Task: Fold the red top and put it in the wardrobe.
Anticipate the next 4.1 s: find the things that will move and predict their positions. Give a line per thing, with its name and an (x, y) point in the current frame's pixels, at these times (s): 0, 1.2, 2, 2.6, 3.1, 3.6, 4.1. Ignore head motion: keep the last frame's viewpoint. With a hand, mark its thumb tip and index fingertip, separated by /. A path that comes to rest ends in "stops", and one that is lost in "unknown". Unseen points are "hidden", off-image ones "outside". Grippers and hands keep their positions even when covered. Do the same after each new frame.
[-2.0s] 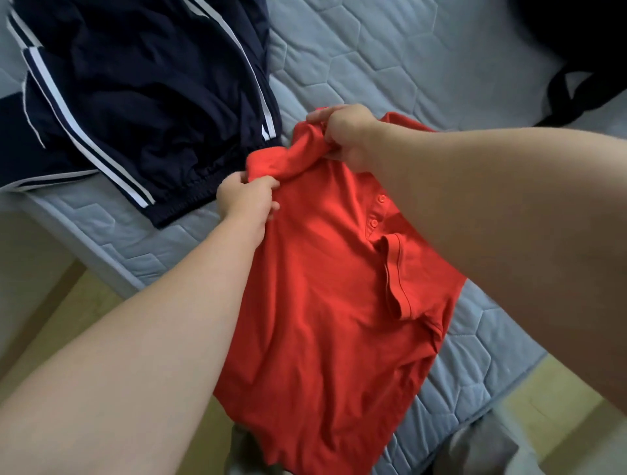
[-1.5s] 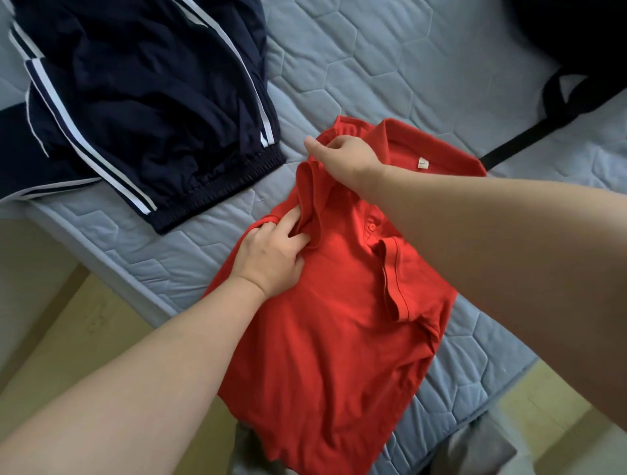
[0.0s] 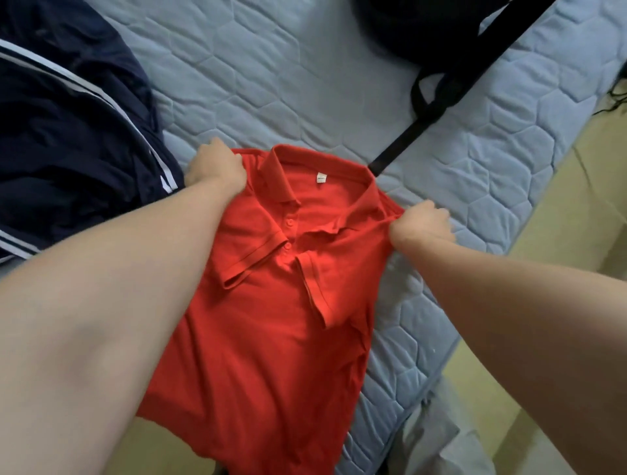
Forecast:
red polo shirt: (279, 313) (283, 294) (270, 343) (268, 326) (270, 336) (270, 336) (291, 279)
left hand: (234, 157)/(214, 151) (232, 149)/(239, 129) (180, 300)/(168, 304) (185, 362)/(148, 371) (199, 298)/(192, 258) (195, 250)/(201, 250) (186, 203)/(199, 193)
right hand: (414, 220)/(425, 213) (422, 181)/(416, 179) (385, 329)/(388, 340) (337, 411)/(344, 400) (367, 320)/(371, 290) (384, 294)/(385, 302) (401, 212)/(400, 212)

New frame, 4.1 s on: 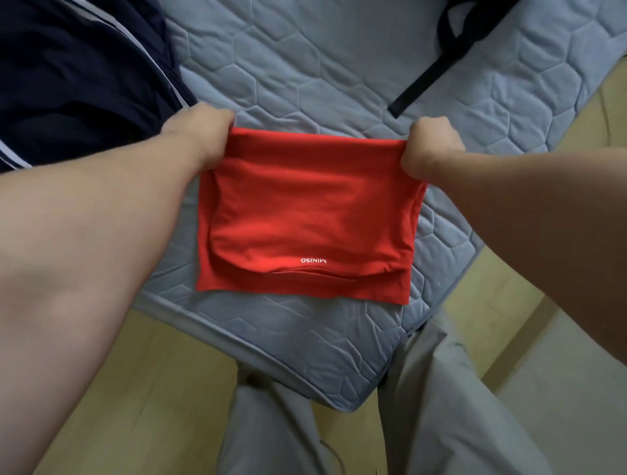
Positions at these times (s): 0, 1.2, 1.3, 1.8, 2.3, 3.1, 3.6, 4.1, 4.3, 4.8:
red polo shirt: (312, 215) (304, 262) (306, 260) (304, 255) (310, 253) (353, 250) (256, 268) (262, 266) (277, 257) (278, 256)
left hand: (211, 140)/(222, 131) (191, 215)/(186, 223) (191, 207)/(197, 223) (173, 213)/(174, 230) (188, 223)/(175, 229) (344, 239)/(321, 215) unknown
right hand: (419, 152)/(419, 152) (411, 242)/(425, 245) (419, 233)/(425, 245) (435, 215)/(425, 228) (416, 213)/(403, 237) (412, 201)/(418, 229) (261, 261)/(279, 252) (266, 244)/(271, 239) (297, 218)/(303, 212) (290, 206)/(316, 228)

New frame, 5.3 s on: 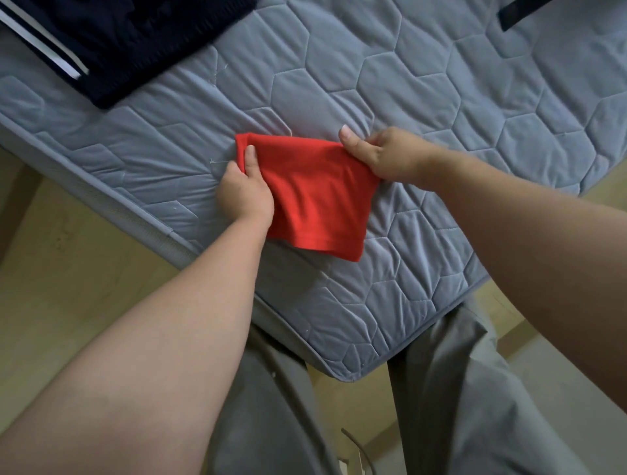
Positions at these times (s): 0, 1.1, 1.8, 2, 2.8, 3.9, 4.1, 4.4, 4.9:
left hand: (243, 143)/(246, 174) (259, 131)/(262, 184) unknown
right hand: (340, 132)/(371, 169) (372, 167)/(355, 203) unknown

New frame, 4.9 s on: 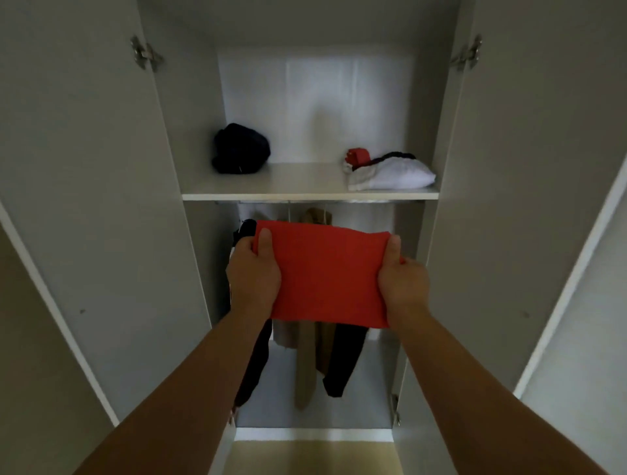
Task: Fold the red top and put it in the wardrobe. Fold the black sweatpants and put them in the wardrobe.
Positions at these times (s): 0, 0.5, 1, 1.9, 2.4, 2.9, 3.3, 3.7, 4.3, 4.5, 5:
red polo shirt: (326, 274) (312, 157) (300, 166) (303, 156) (304, 152) (300, 146) (300, 146) hidden hidden hidden hidden
left hand: (262, 228)/(272, 247) (261, 137)/(264, 155) (284, 156)/(267, 149) (302, 169)/(302, 161) (302, 165)/(301, 157) (309, 148)/(308, 148) (361, 147)/(368, 149) (545, 227)/(598, 212) unknown
right hand: (396, 236)/(378, 274) (344, 134)/(344, 155) (319, 160)/(333, 158) (313, 169)/(316, 171) (313, 168)/(316, 162) (324, 146)/(325, 149) (373, 141)/(380, 135) (593, 238)/(626, 225) unknown

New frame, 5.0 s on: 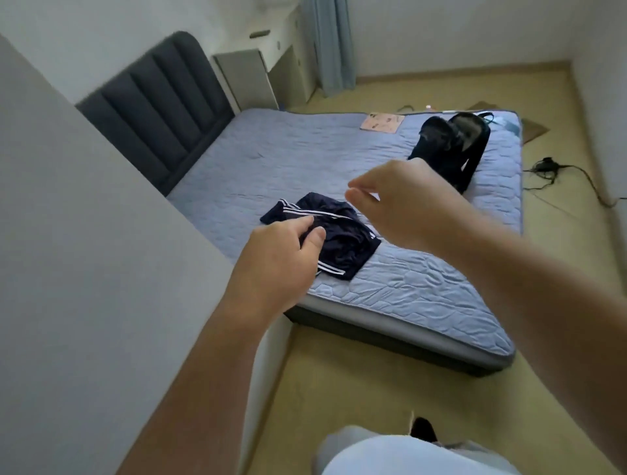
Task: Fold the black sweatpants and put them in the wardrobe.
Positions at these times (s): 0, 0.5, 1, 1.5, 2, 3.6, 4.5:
black sweatpants with white stripes: (338, 240) (338, 240) (338, 240) (338, 240) (314, 215) (526, 82) (516, 102)
left hand: (321, 227)/(316, 215) (334, 245)/(328, 253) (340, 276)/(347, 276) (339, 280)/(349, 273) (339, 217)/(346, 212) outside outside
right hand: (350, 189)/(366, 212) (363, 229)/(364, 233) (364, 268)/(370, 264) (367, 281)/(375, 279) (368, 243)/(374, 240) outside outside

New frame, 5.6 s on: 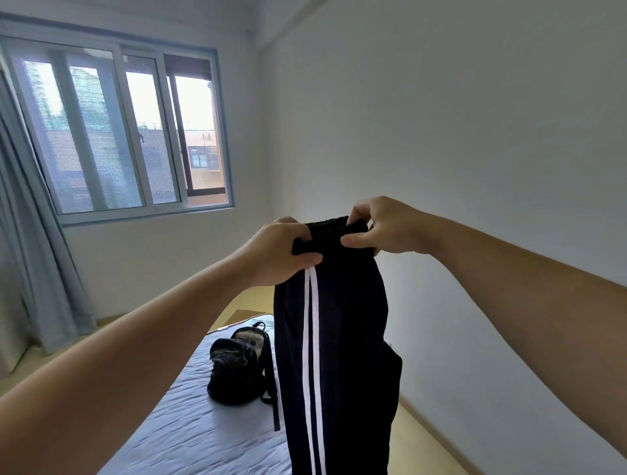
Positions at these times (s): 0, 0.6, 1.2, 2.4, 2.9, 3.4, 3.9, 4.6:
black sweatpants with white stripes: (335, 353) (329, 355) (332, 348) (292, 332) (274, 346) (253, 282) (268, 411) outside
left hand: (320, 256)/(311, 252) (313, 252)/(317, 235) (304, 215)/(299, 231) (278, 242)/(279, 260) (249, 284)/(248, 281) (227, 242)/(229, 230) (254, 415)/(253, 391) outside
right hand: (342, 238)/(347, 230) (345, 249)/(362, 253) (333, 237)/(334, 237) (316, 251)/(309, 261) (271, 278)/(273, 274) (251, 237)/(251, 226) (285, 401)/(279, 382) outside

